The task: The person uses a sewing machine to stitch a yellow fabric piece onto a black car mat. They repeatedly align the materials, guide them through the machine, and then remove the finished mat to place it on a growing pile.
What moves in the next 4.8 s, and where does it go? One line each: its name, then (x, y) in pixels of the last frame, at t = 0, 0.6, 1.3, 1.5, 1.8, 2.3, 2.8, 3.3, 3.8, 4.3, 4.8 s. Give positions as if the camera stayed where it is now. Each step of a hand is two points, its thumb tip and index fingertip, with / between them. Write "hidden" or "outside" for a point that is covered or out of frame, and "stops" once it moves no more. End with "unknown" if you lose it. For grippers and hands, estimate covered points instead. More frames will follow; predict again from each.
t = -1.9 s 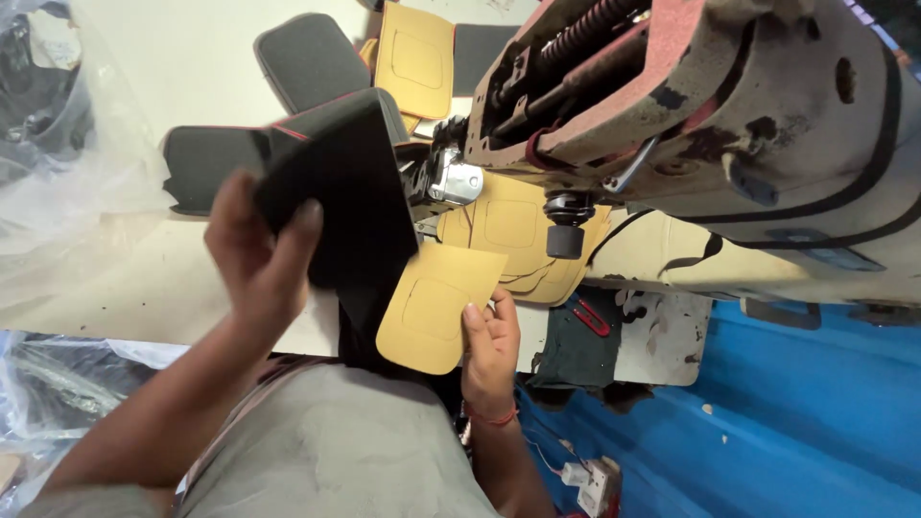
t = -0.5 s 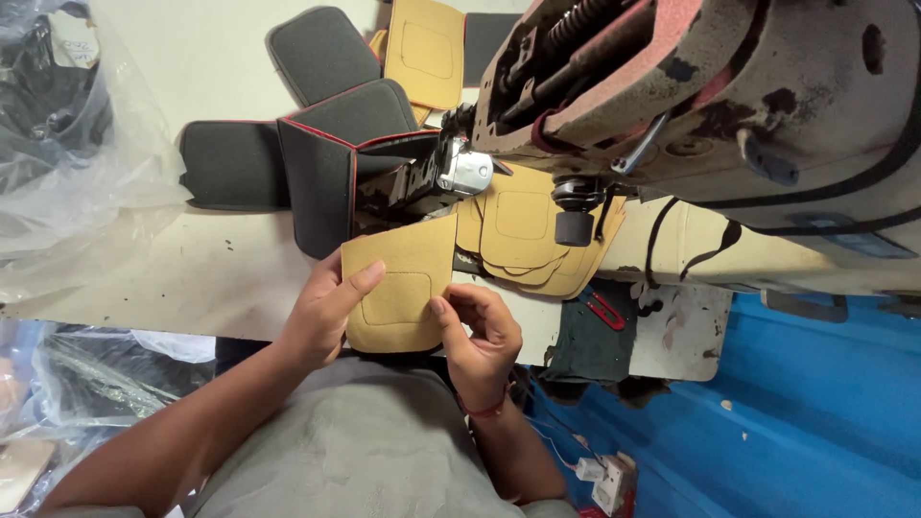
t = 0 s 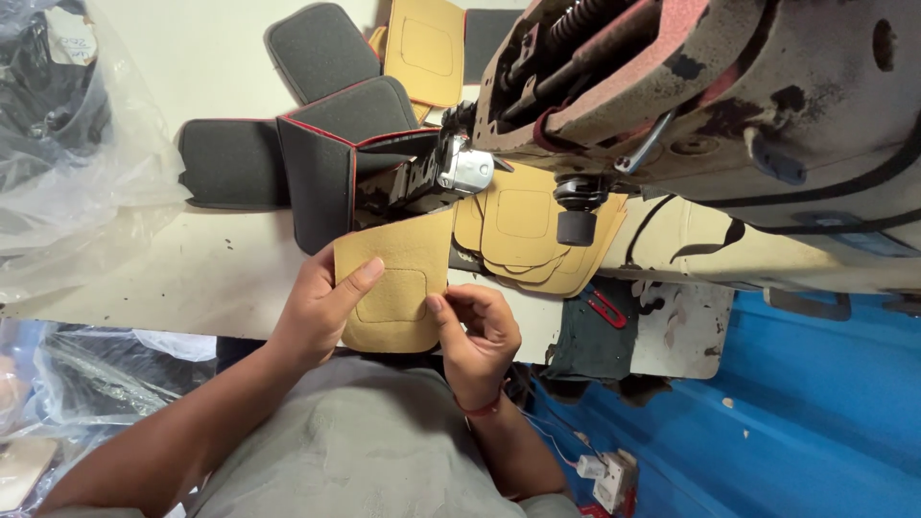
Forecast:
yellow fabric piece: (393, 291) (383, 277) (385, 238) (384, 233) (383, 232) (383, 230) (384, 219) (383, 217) (385, 185) (394, 124) (381, 105)
left hand: (374, 265)/(388, 250) (366, 252)/(382, 238) (369, 202)/(368, 184) (368, 198)/(367, 179) (367, 194)/(370, 172) (367, 190)/(371, 171) (363, 210)/(365, 165) (360, 245)/(375, 206) (369, 219)/(388, 188) (389, 146)/(408, 121) (390, 125)/(399, 102)
right hand: (436, 302)/(449, 292) (444, 266)/(437, 268) (444, 217)/(433, 233) (444, 212)/(431, 230) (602, 266)/(615, 257) (717, 284)/(760, 280) (426, 294)/(417, 280) (423, 288)/(411, 286) (430, 260)/(419, 269) (441, 208)/(420, 216) (384, 289)/(379, 280)

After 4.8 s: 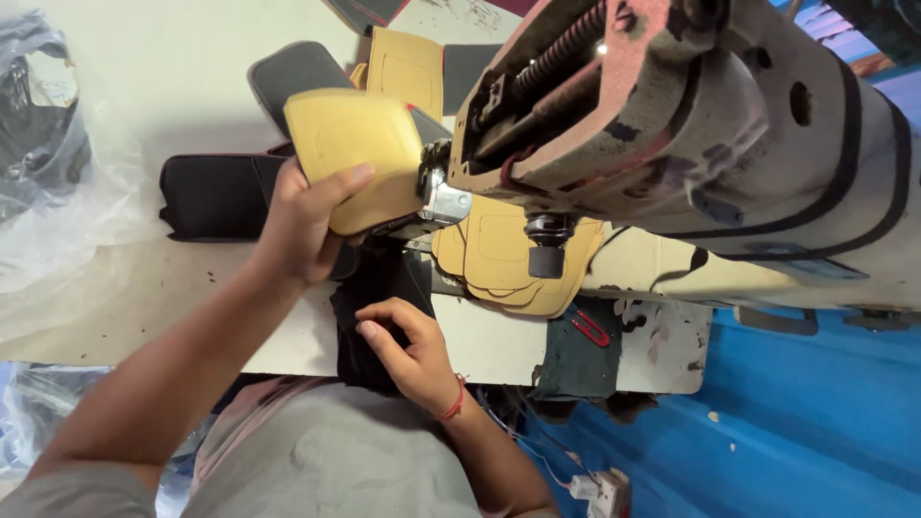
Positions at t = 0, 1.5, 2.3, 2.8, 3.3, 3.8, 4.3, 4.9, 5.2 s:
yellow fabric piece: (357, 155) (347, 175) (349, 225) (358, 224) (368, 227) (372, 182) (378, 129) (380, 117) (383, 152)
left hand: (366, 175)/(374, 151) (298, 186)/(321, 179) (335, 327)/(353, 319) (336, 258)/(309, 210) (359, 279)/(337, 237) (369, 228)/(344, 187) (371, 174)/(345, 134) (379, 162)/(349, 122) (392, 305)/(382, 262)
right hand: (367, 328)/(362, 319) (363, 333)/(361, 325) (397, 319)/(392, 313) (395, 302)/(384, 299) (415, 297)/(397, 299) (469, 278)/(462, 272) (722, 302)/(749, 298) (670, 301)/(688, 294) (493, 271)/(545, 249)

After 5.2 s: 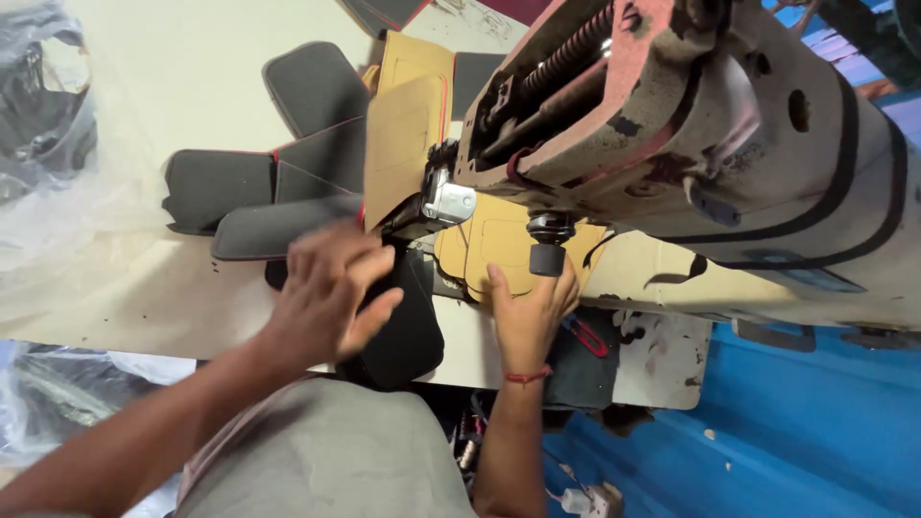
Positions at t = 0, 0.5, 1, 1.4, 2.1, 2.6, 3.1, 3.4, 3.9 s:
yellow fabric piece: (501, 246) (501, 246) (501, 243) (502, 254) (512, 322) (364, 310) (367, 307) (364, 303) (344, 279)
black mat piece: (400, 317) (400, 317) (382, 362) (400, 392) (366, 308) (333, 266) hidden hidden hidden
left hand: (395, 296)/(387, 253) (385, 321)/(381, 265) (383, 346)/(392, 326) (390, 389)/(409, 373) (365, 298)/(380, 275) (327, 276)/(372, 282) (356, 281)/(382, 266) (355, 277)/(377, 258) (345, 248)/(363, 226)
right hand: (496, 268)/(549, 248) (480, 263)/(533, 222) (510, 253)/(530, 251) (510, 268)/(520, 261) (549, 313)/(547, 293) (411, 326)/(418, 319) (417, 332)/(431, 315) (411, 330)/(426, 312) (418, 275)/(409, 277)

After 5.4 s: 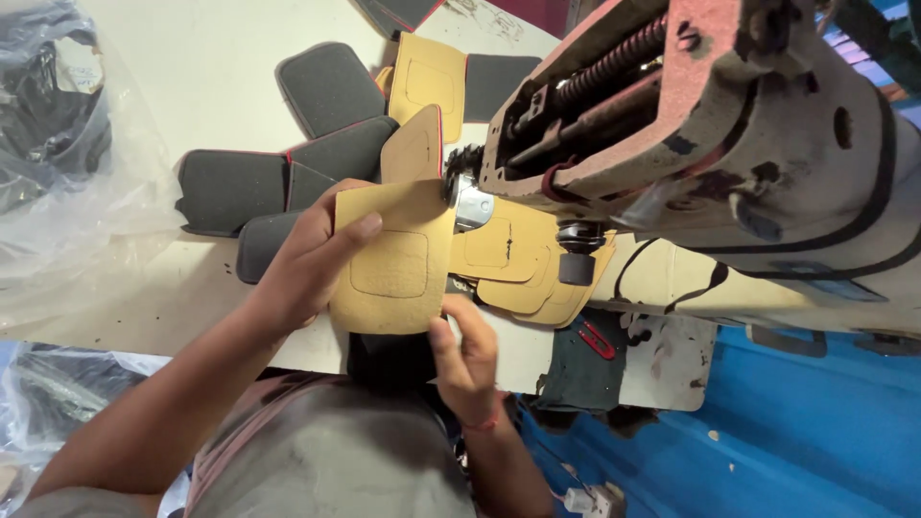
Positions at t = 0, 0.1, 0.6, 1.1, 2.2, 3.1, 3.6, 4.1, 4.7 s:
yellow fabric piece: (391, 258) (392, 254) (389, 250) (391, 235) (399, 144) (375, 161) (370, 197) (374, 184) (375, 165)
left hand: (374, 223)/(386, 199) (373, 255)/(375, 201) (363, 273)/(379, 252) (378, 280)/(396, 247) (395, 175)/(406, 149) (388, 189)/(397, 179) (386, 221)/(397, 228) (389, 210)/(405, 211) (345, 183)/(350, 167)
right hand: (445, 320)/(435, 302) (429, 320)/(414, 307) (422, 322)/(404, 324) (425, 305)/(406, 309) (433, 256)/(417, 256) (408, 309)/(398, 304) stops

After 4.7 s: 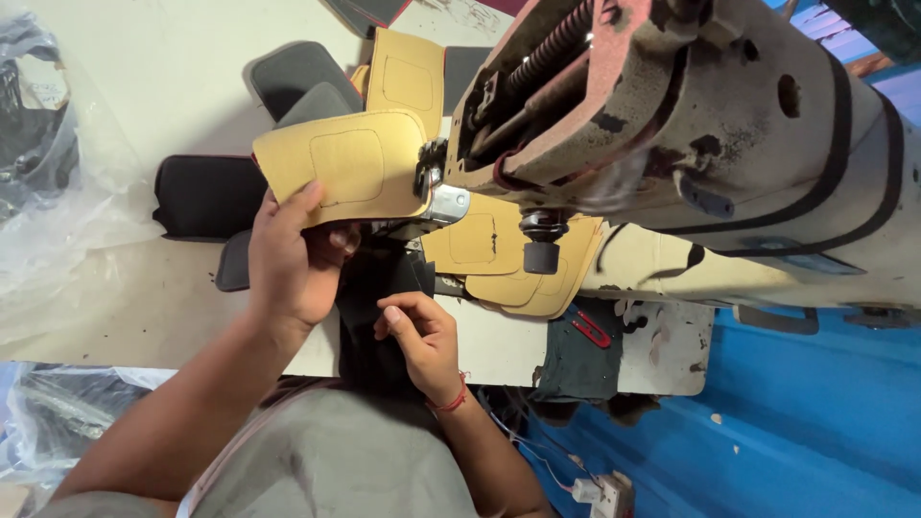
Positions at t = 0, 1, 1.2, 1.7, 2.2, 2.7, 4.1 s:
yellow fabric piece: (344, 167) (365, 238) (356, 233) (364, 231) (367, 198) (365, 140) hidden
left hand: (313, 187)/(319, 170) (378, 324)/(395, 328) (344, 364)/(328, 347) (351, 285)/(315, 229) (360, 248)/(330, 196) (362, 185)/(332, 136) (328, 31)/(402, 18)
right hand: (390, 312)/(381, 306) (427, 295)/(404, 284) (409, 304)/(396, 285) (412, 301)/(395, 304) (423, 269)/(404, 275) (721, 302)/(750, 297) (715, 304)/(756, 296)

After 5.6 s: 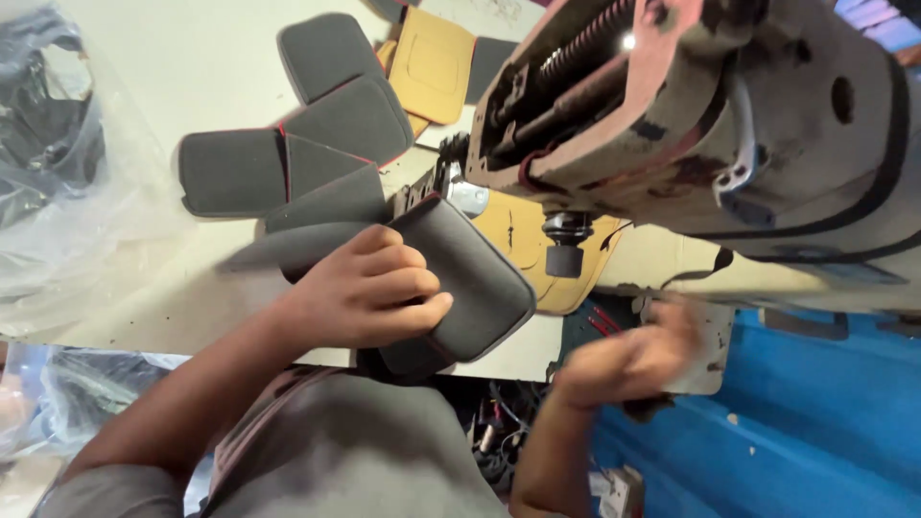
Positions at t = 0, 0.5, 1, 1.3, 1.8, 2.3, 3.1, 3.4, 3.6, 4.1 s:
yellow fabric piece: hidden hidden hidden (364, 125) (409, 122) (401, 147) (389, 185) stops
black mat piece: (460, 281) (467, 266) (465, 270) (391, 97) hidden hidden hidden hidden hidden hidden
yellow fabric piece with dark mark: (507, 227) (507, 227) (507, 227) (507, 227) (507, 227) (501, 239) (397, 338) (384, 331) (380, 331) (371, 328)
black mat piece: (410, 357) (410, 357) (410, 357) (410, 357) (410, 357) (410, 357) (378, 295) (357, 283) hidden hidden
left hand: (423, 313)/(443, 302) (445, 313)/(459, 301) (423, 302)/(430, 296) (293, 129)/(231, 68) (385, 148)/(394, 92) (388, 312)/(374, 263) (388, 276)/(411, 269) (336, 258)/(398, 263) (356, 281)/(397, 271) (364, 283)/(392, 270)
right hand: (636, 340)/(659, 304) (524, 305)/(488, 294) (519, 327)/(472, 324) (497, 283)/(510, 264) (476, 253)/(508, 196) (531, 251)/(537, 243) (447, 344)/(449, 335) (433, 338)/(438, 331) (430, 340)/(438, 332) (436, 329)/(453, 310)

